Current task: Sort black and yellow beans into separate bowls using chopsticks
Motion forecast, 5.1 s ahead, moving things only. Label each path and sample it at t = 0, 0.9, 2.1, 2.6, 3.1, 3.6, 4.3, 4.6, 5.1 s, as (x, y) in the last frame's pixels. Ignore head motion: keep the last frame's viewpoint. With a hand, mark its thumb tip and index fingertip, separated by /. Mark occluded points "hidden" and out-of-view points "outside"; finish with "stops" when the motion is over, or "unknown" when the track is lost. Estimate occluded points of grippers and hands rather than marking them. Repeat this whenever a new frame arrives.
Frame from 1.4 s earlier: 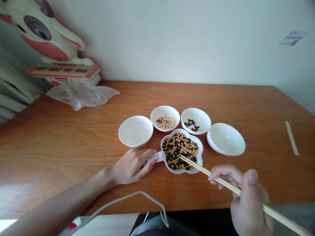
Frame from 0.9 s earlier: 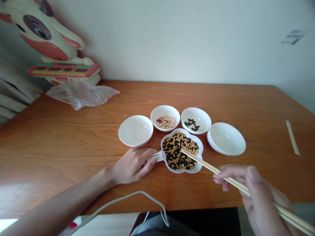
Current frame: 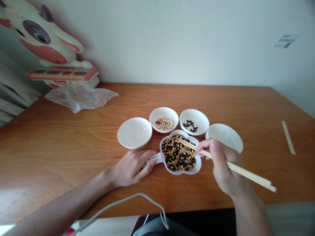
pair of wooden chopsticks: (224, 163) (203, 132) (208, 129) (204, 128) (208, 128) (240, 149) (232, 162) (227, 179) (229, 185)
right hand: (211, 143)/(199, 153) (189, 119)/(189, 137) (198, 114)/(191, 135) (194, 114)/(189, 134) (199, 113)/(191, 135) (283, 144)/(228, 144) (260, 164)/(218, 152) (254, 183)/(212, 169) (272, 194)/(218, 181)

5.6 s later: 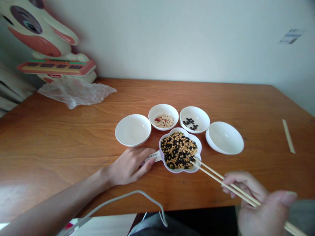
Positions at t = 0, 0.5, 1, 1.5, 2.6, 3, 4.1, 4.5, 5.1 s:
pair of wooden chopsticks: (239, 192) (238, 191) (238, 191) (235, 182) (241, 172) (239, 167) (237, 163) (235, 160) (243, 168)
right hand: (298, 206)/(225, 186) (276, 195)/(221, 183) (281, 197)/(222, 183) outside/(238, 190) (248, 155)/(215, 160) (231, 146)/(211, 156) (231, 141)/(210, 154) (228, 139)/(208, 153) (286, 169)/(222, 153)

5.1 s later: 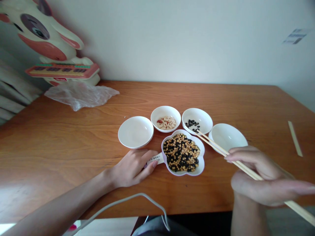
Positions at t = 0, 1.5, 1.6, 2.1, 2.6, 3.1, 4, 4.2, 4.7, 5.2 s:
pair of wooden chopsticks: (249, 172) (235, 173) (232, 182) (227, 191) (230, 192) (234, 193) (251, 193) (253, 193) (252, 188) (253, 183)
right hand: (295, 174)/(226, 156) (266, 185)/(220, 161) (264, 201)/(218, 173) (271, 203)/(216, 187) (270, 202)/(215, 186) (275, 203)/(218, 186) (271, 182)/(228, 186) (290, 191)/(233, 191) (292, 182)/(227, 182) (266, 165)/(223, 177)

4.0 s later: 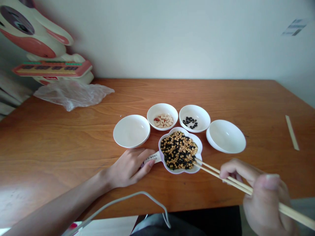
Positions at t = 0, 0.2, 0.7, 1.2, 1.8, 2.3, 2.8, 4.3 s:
pair of wooden chopsticks: (249, 190) (250, 190) (250, 185) (250, 180) (253, 193) (251, 191) (252, 190) (250, 175)
right hand: (268, 179)/(226, 183) (288, 188)/(230, 188) (290, 178)/(224, 179) (263, 161)/(221, 174) (257, 173)/(221, 184) (247, 167)/(215, 181) (249, 165)/(217, 183) (282, 169)/(223, 165)

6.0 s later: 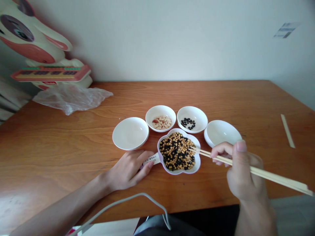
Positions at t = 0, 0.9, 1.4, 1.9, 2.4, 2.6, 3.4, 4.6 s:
pair of wooden chopsticks: (245, 167) (241, 172) (246, 173) (243, 170) (241, 171) (241, 172) (245, 171) (245, 165)
right hand: (238, 145)/(213, 160) (234, 151)/(210, 162) (251, 152)/(213, 163) (246, 152)/(210, 163) (240, 150)/(210, 162) (239, 151)/(209, 163) (248, 149)/(211, 164) (287, 167)/(229, 153)

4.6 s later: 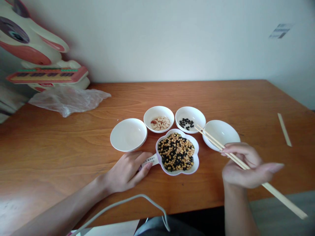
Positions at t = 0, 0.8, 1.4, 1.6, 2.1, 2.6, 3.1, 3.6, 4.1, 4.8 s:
pair of wooden chopsticks: (242, 165) (250, 183) (247, 179) (246, 180) (249, 178) (250, 169) (239, 170) (234, 169) (231, 173) (242, 180)
right hand: (283, 166)/(226, 153) (229, 157)/(215, 171) (224, 154)/(213, 170) (221, 154)/(211, 171) (258, 158)/(220, 171) (284, 160)/(225, 162) (238, 151)/(210, 159) (228, 149)/(207, 157) (222, 153)/(207, 162) (236, 158)/(209, 167)

